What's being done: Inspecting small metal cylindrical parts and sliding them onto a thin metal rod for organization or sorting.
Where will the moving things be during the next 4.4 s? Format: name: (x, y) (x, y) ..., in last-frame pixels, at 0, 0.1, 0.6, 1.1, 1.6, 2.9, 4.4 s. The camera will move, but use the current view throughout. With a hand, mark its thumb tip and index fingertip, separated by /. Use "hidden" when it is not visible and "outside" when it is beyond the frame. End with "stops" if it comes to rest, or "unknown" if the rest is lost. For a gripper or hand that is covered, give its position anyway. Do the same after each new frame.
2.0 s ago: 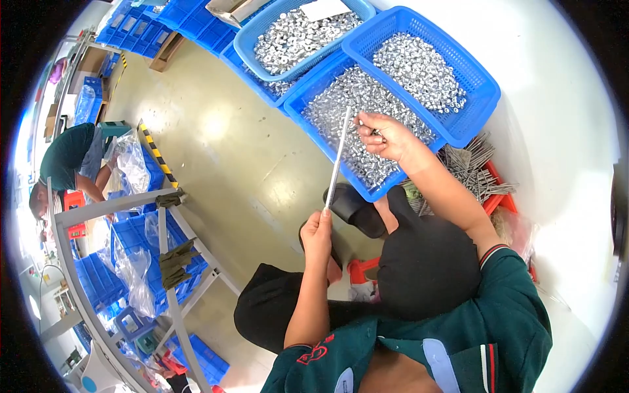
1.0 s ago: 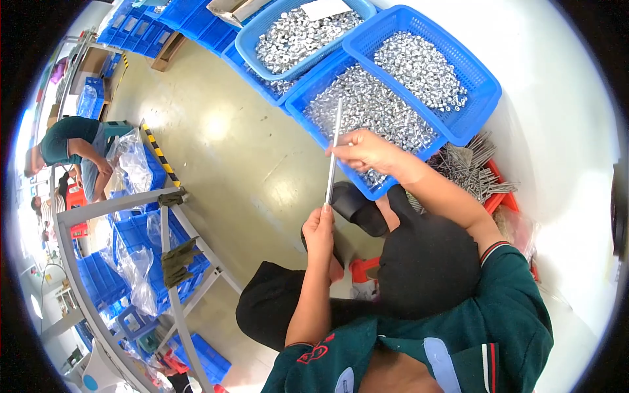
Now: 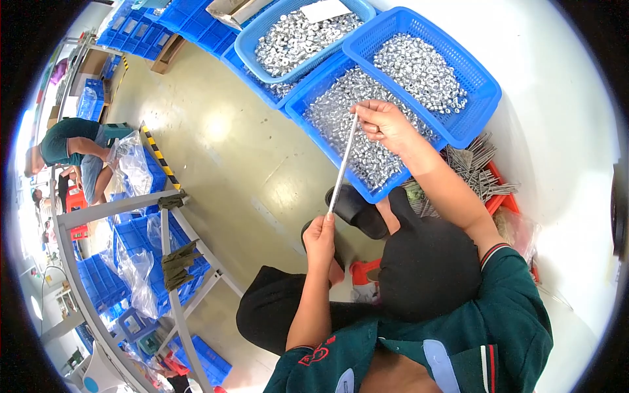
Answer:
thin metal rod: (343, 165) (341, 165) (329, 156) (346, 163) (346, 167) stops
handful of small metal cylindrical parts: (374, 127) (374, 129) (371, 142) (381, 128) (379, 128) hidden (386, 127)
right hand: (360, 109)/(353, 114) (357, 108)/(351, 113) (357, 127)/(349, 131) (371, 105)/(366, 114) (358, 106)/(357, 121) (360, 115)/(364, 116) (366, 109)/(367, 119)

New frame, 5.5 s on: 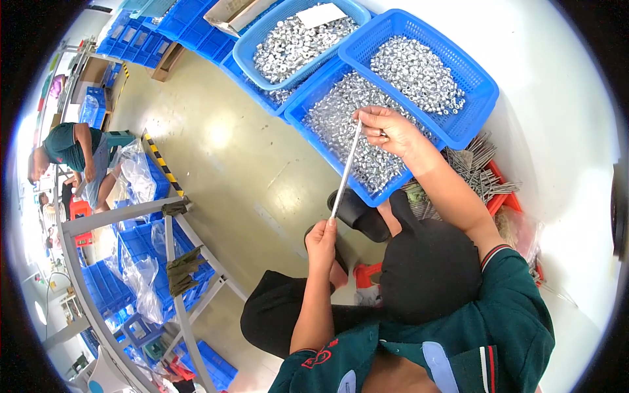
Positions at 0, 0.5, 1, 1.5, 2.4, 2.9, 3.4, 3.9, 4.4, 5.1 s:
thin metal rod: (347, 170) (338, 164) (342, 168) (345, 175) (334, 166) (346, 169) (337, 165) (331, 165) (339, 167) (348, 173)
handful of small metal cylindrical parts: (381, 133) (381, 134) (381, 134) (378, 136) (373, 139) (380, 130) (370, 150) (367, 137) (372, 136) (380, 134)
right hand: (362, 115)/(355, 117) (345, 149)/(344, 153) (368, 113)/(361, 119) (363, 119)/(361, 119) (361, 127)/(355, 130) (369, 111)/(361, 116) (352, 134)/(346, 140) (362, 125)/(353, 128) (364, 118)/(356, 127) (364, 115)/(362, 117)

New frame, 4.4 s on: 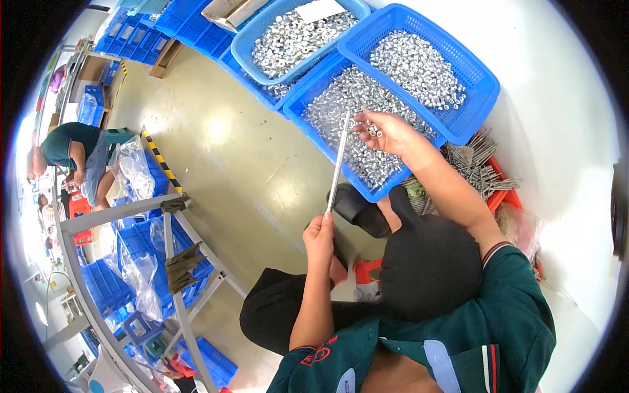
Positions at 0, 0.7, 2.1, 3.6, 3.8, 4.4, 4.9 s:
thin metal rod: (339, 162) (349, 168) (340, 162) (350, 166) (351, 167) (349, 164) (341, 161)
right hand: (365, 113)/(357, 121) (365, 109)/(364, 111) (357, 122)/(352, 125) (372, 109)/(365, 114) (372, 104)/(365, 111) (369, 105)/(360, 110) (355, 125)/(351, 131)

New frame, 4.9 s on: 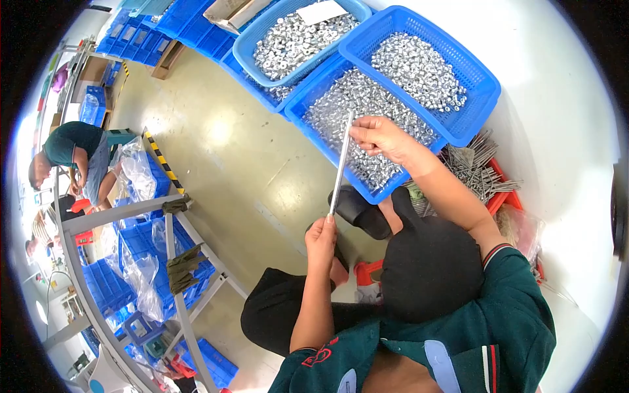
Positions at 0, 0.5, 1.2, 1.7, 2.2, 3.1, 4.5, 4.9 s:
thin metal rod: (341, 163) (348, 165) (344, 170) (342, 170) (344, 167) (339, 165) (328, 158) (327, 158)
left hand: (329, 215)/(334, 230) (330, 216)/(334, 231) (326, 218)/(330, 233) (324, 217)/(328, 231) (326, 217)/(330, 231) (325, 217)/(329, 232) (318, 225)/(326, 239) (320, 216)/(329, 230)
right hand: (355, 127)/(351, 133) (369, 109)/(362, 116) (365, 115)/(361, 114) (358, 122)/(352, 125) (371, 112)/(366, 119) (358, 116)/(346, 126) (392, 92)/(381, 94) (372, 146)/(375, 136)

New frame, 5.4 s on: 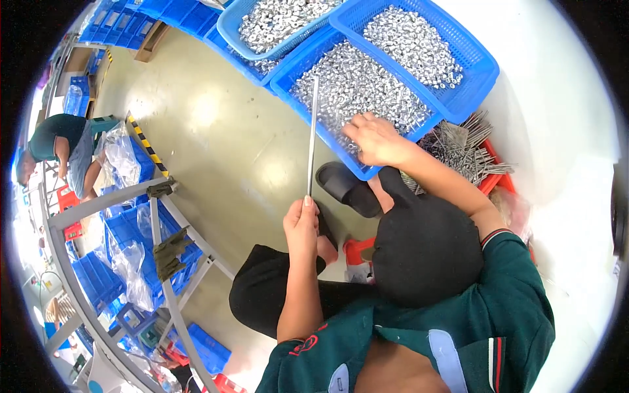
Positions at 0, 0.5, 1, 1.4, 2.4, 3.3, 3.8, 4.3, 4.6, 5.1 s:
thin metal rod: (313, 137) (316, 137) (333, 139) (342, 143) (326, 140) (327, 142) (327, 143) (333, 146) (336, 148) (333, 152)
handful of small metal cylindrical parts: hidden hidden (371, 104) (377, 108) (369, 110) (358, 125) (375, 106) (379, 107) (375, 107) (373, 108)
left hand: (307, 197)/(316, 212) (310, 195)/(319, 210) (321, 196)/(327, 211) (324, 199)/(327, 214) (312, 195)/(319, 210) (308, 200)/(315, 211) (311, 199)/(318, 212) (314, 202)/(319, 213) (316, 203)/(320, 215) (311, 205)/(316, 216)
right hand: (361, 149)/(350, 133) (349, 135)/(347, 130) (365, 88)/(357, 93) (364, 89)/(356, 91) (354, 95)/(345, 98) (339, 112)/(330, 118) (362, 89)/(354, 94) (363, 83)/(354, 91) (362, 84)/(354, 95) (356, 90)/(351, 102)

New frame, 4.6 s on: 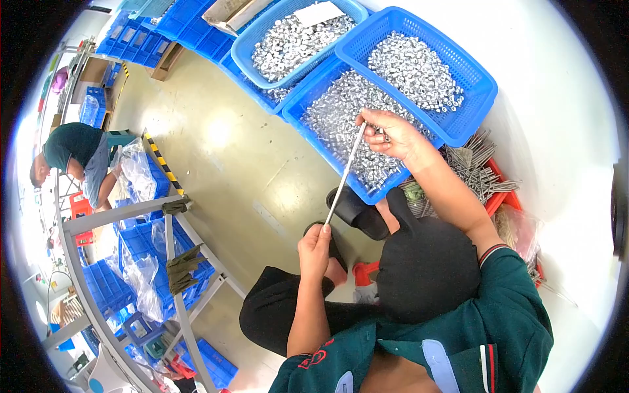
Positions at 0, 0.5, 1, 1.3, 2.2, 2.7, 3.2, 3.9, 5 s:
thin metal rod: (345, 174) (342, 177) (343, 173) (341, 171) (334, 166) (345, 172) (343, 171) stops
handful of small metal cylindrical parts: (380, 134) (378, 136) (380, 134) (378, 135) (368, 143) (383, 133) (377, 138) (384, 133) (372, 141)
right hand: (367, 112)/(360, 122) (362, 118)/(357, 130) (364, 108)/(350, 126) (365, 107)/(347, 124) (354, 133)/(341, 136) (372, 107)/(362, 111) (360, 117)/(349, 129) (372, 112)/(363, 119) (355, 116)/(344, 135)

